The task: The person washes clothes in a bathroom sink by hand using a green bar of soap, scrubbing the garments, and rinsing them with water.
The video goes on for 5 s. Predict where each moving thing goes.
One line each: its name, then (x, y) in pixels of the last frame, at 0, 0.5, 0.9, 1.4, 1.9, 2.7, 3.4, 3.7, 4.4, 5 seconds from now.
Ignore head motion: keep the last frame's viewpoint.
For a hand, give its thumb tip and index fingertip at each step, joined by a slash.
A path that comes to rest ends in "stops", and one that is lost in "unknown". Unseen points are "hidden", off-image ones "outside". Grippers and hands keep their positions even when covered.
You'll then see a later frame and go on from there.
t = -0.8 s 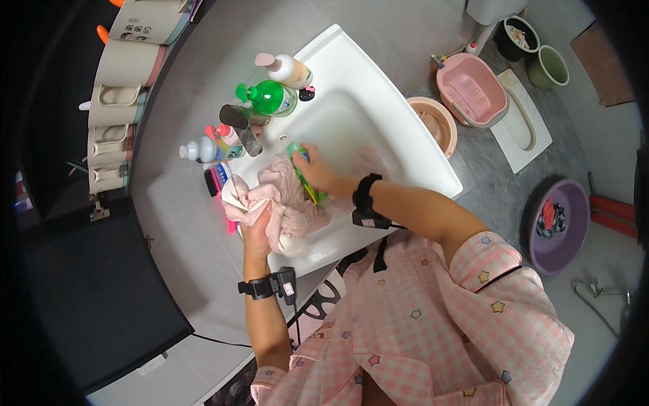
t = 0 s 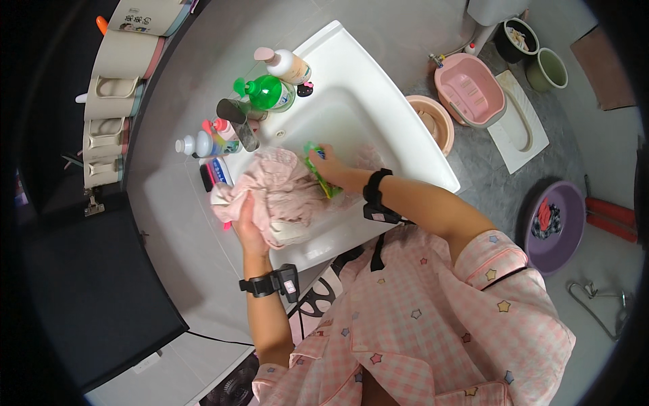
green soap bar in wrapper: (318, 165) (284, 153) (259, 196) (281, 179) (280, 167) (268, 167) (291, 155) (279, 182) (251, 186) (299, 147)
pale pink garment with white trim: (276, 195) (282, 192) (253, 176) (268, 210) (263, 191) (252, 189) (257, 181) (248, 182) (273, 201) (274, 194)
left hand: (250, 194)/(255, 181) (270, 192)/(287, 181) (246, 193)/(256, 174) (247, 190)/(263, 172) (258, 188)/(274, 177) (266, 182)/(269, 175) (244, 178)/(255, 157) (254, 177)/(260, 171) (288, 188)/(266, 178) (286, 203)/(270, 191)
right hand: (306, 154)/(315, 146) (280, 156)/(281, 137) (265, 207)/(253, 178) (282, 189)/(277, 167) (273, 167)/(273, 161) (270, 181)/(264, 152) (286, 165)/(290, 142) (279, 183)/(292, 151) (266, 201)/(239, 179) (284, 136)/(280, 126)

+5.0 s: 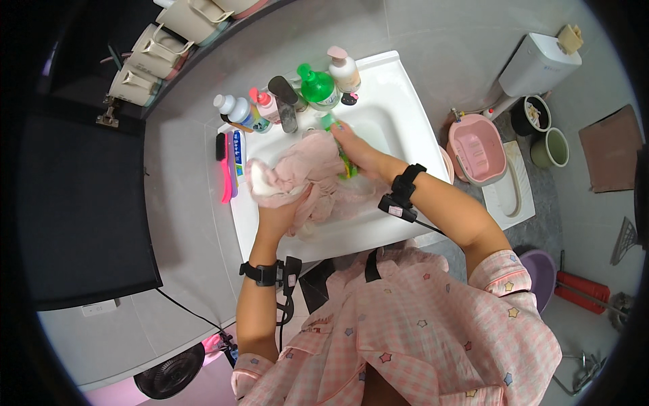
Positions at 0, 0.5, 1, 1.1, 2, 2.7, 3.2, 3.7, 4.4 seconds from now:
green soap bar in wrapper: (338, 144) (301, 156) (321, 140) (353, 133) (389, 86) stops
pale pink garment with white trim: (301, 177) (297, 180) (315, 173) (326, 169) (315, 153) (417, 160) (411, 159) (432, 164) (415, 165)
left hand: (310, 188)/(299, 172) (331, 189)/(309, 160) (340, 175)/(330, 156) (342, 178)/(342, 157) (319, 160)/(315, 151) (384, 149)/(386, 139) (360, 169)/(370, 147) (409, 191)/(400, 183) (364, 160)/(350, 133)
right hand: (330, 128)/(326, 119) (303, 171)/(295, 141) (323, 163)/(314, 136) (346, 127)/(344, 113) (394, 109)/(401, 101) (451, 171)/(462, 168) (410, 153)/(373, 155) (401, 161)/(384, 160) (408, 155)/(387, 149)

